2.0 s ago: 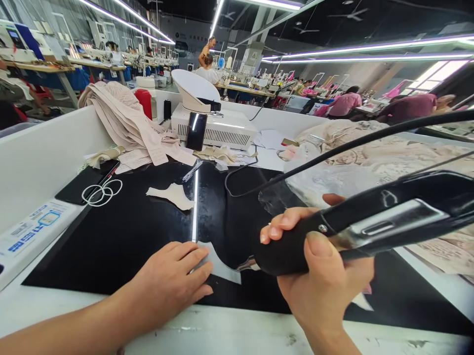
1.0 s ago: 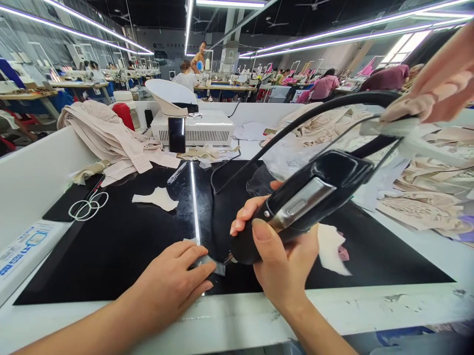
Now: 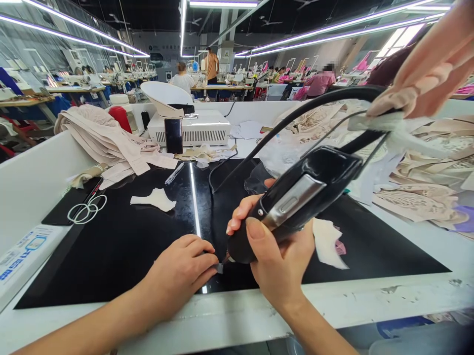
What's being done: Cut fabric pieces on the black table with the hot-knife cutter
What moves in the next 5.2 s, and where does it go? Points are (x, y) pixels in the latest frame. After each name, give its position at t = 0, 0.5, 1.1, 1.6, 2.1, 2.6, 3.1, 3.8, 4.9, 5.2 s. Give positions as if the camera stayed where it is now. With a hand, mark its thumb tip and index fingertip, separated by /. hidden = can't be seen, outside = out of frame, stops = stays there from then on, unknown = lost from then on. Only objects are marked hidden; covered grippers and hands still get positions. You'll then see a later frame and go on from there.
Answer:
black hot-knife cutter: (296, 202) (296, 202) (296, 203) (299, 206) (263, 190) (200, 185) (192, 186) (201, 184) (226, 177) (226, 179)
thin translucent fabric piece: (215, 265) (212, 264) (207, 262) (207, 261) (192, 253) (187, 257) (183, 255) (189, 257) (197, 254) (195, 254)
left hand: (215, 264)/(217, 267) (217, 272)/(221, 268) (217, 276)/(223, 273) (214, 272)/(221, 271) (166, 268)/(172, 252) (165, 264)/(168, 257) (164, 264)/(170, 254) (153, 262)/(172, 263) (178, 281)/(195, 244) (180, 282)/(195, 244)
right hand: (246, 211)/(267, 195) (248, 212)/(266, 194) (248, 209)/(268, 196) (248, 214)/(264, 204) (215, 206)/(237, 178) (158, 202)/(187, 178) (153, 200)/(176, 179) (160, 196)/(189, 175) (187, 190)/(211, 172) (188, 189)/(210, 172)

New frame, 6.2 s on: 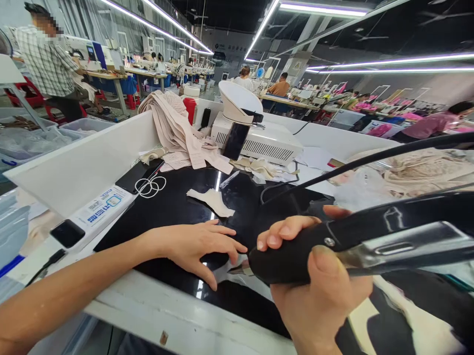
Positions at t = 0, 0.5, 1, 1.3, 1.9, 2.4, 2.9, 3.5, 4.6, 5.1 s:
black hot-knife cutter: (378, 244) (400, 241) (357, 224) (356, 225) (353, 231) (379, 255) (400, 248) (377, 247) (391, 253) (414, 263)
thin translucent fabric piece: (241, 275) (223, 251) (222, 256) (223, 257) (223, 259) (224, 259) (236, 251) (232, 264) (239, 264) (238, 268)
left hand: (216, 292)/(233, 273) (212, 229)/(219, 235) (224, 298)/(236, 252) (224, 299)/(237, 253) (223, 297)/(237, 255) (224, 297)/(238, 255) (221, 251)/(224, 259) (224, 276)/(233, 275) (217, 295)/(236, 275) (221, 297)/(231, 282)
right hand: (305, 230)/(325, 209) (324, 224)/(349, 209) (294, 213)/(319, 205) (289, 214)/(318, 207) (285, 221)/(312, 207) (295, 241)/(316, 221) (323, 228)/(352, 218) (303, 233)/(328, 217) (310, 238)/(330, 221) (321, 244)/(342, 226)

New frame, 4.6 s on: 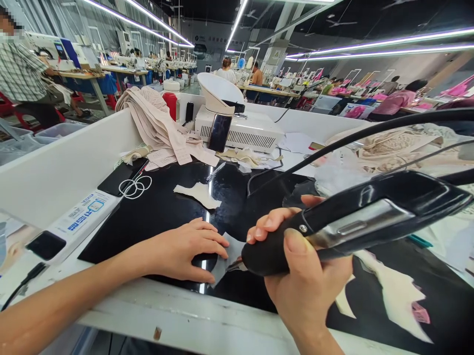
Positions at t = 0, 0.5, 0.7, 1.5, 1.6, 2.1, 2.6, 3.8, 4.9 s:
black hot-knife cutter: (352, 223) (371, 231) (400, 223) (408, 226) (405, 227) (402, 225) (461, 218) stops
thin translucent fabric piece: (230, 252) (230, 257) (231, 259) (233, 259) (234, 259) (225, 257) (221, 249) (204, 191) hidden
stack of white cut fabric pieces: (199, 194) (199, 194) (199, 194) (199, 194) (199, 194) (199, 194) (199, 194) (203, 195) (196, 208)
left hand: (211, 286)/(228, 264) (214, 287)/(223, 271) (221, 291)/(231, 268) (219, 295)/(238, 270) (219, 294)/(239, 270) (218, 261)/(229, 244) (214, 244)/(211, 246) (197, 189)/(198, 191) (198, 199)/(190, 202)
right hand: (283, 219)/(302, 200) (292, 223)/(312, 204) (314, 209)/(348, 198) (321, 211)/(357, 203) (321, 211)/(358, 203) (319, 211)/(351, 203) (300, 252)/(316, 246) (209, 196)/(207, 200) (197, 201)/(201, 204)

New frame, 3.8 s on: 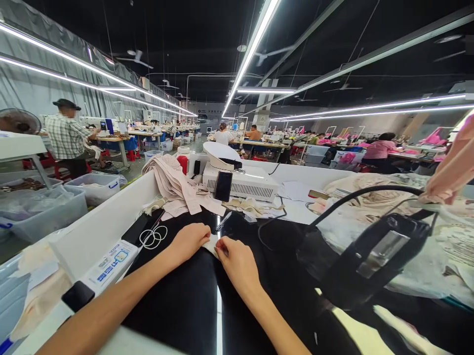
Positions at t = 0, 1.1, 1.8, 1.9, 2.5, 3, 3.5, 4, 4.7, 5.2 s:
stack of white cut fabric pieces: (212, 246) (205, 260) outside outside (358, 345) (359, 349) (358, 351) (358, 354) (424, 349) outside
cream curved fabric piece: (359, 333) (359, 333) (359, 333) (359, 333) (359, 333) (359, 333) (359, 333) outside hidden hidden
white and pink fabric stack: (411, 335) (411, 335) (411, 335) (411, 335) (411, 335) (411, 335) (411, 335) (411, 335) (465, 346) hidden
left hand: (205, 239)/(206, 241) (207, 250)/(198, 254) (263, 338)/(262, 337) (266, 347)/(267, 348) (257, 349)/outside outside outside outside outside outside/(247, 352)
right hand: (217, 247)/(215, 251) (206, 253)/(210, 255) outside outside (351, 328)/(361, 351) (347, 334)/outside (358, 332)/(372, 349) (343, 332)/(357, 345) (408, 336)/(417, 335) (471, 346)/outside

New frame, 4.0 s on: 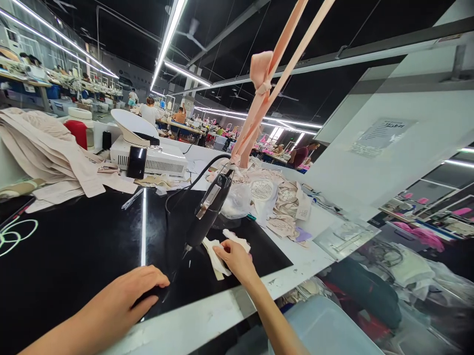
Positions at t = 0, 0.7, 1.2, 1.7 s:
stack of white cut fabric pieces: (216, 254) (239, 238) (252, 236) (261, 234)
white and pink fabric stack: (238, 240) (249, 230) hidden hidden
left hand: (154, 293)/(169, 291) (146, 297)/(161, 290) (140, 301)/(149, 293) (138, 305)/(145, 292)
right hand: (212, 247)/(217, 250) (237, 235)/(240, 234) (253, 229)/(255, 230) (265, 224)/(265, 226)

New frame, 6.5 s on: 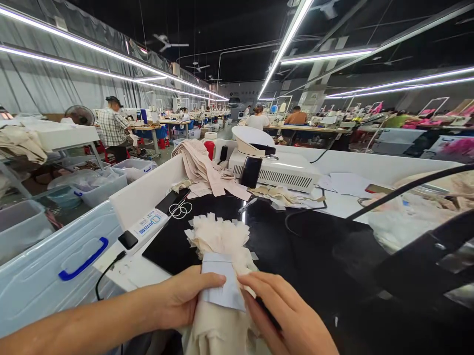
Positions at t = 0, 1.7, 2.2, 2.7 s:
bundle of beige fabric pieces: (222, 281) (201, 248) (135, 266) (139, 261)
white elastic band: hidden hidden (211, 238) (186, 208)
white paper label: (221, 280) (187, 242) (113, 308) (123, 306)
left hand: (231, 281)/(230, 283) (189, 218)/(201, 222) (118, 273)/(141, 260) (120, 272)/(133, 259)

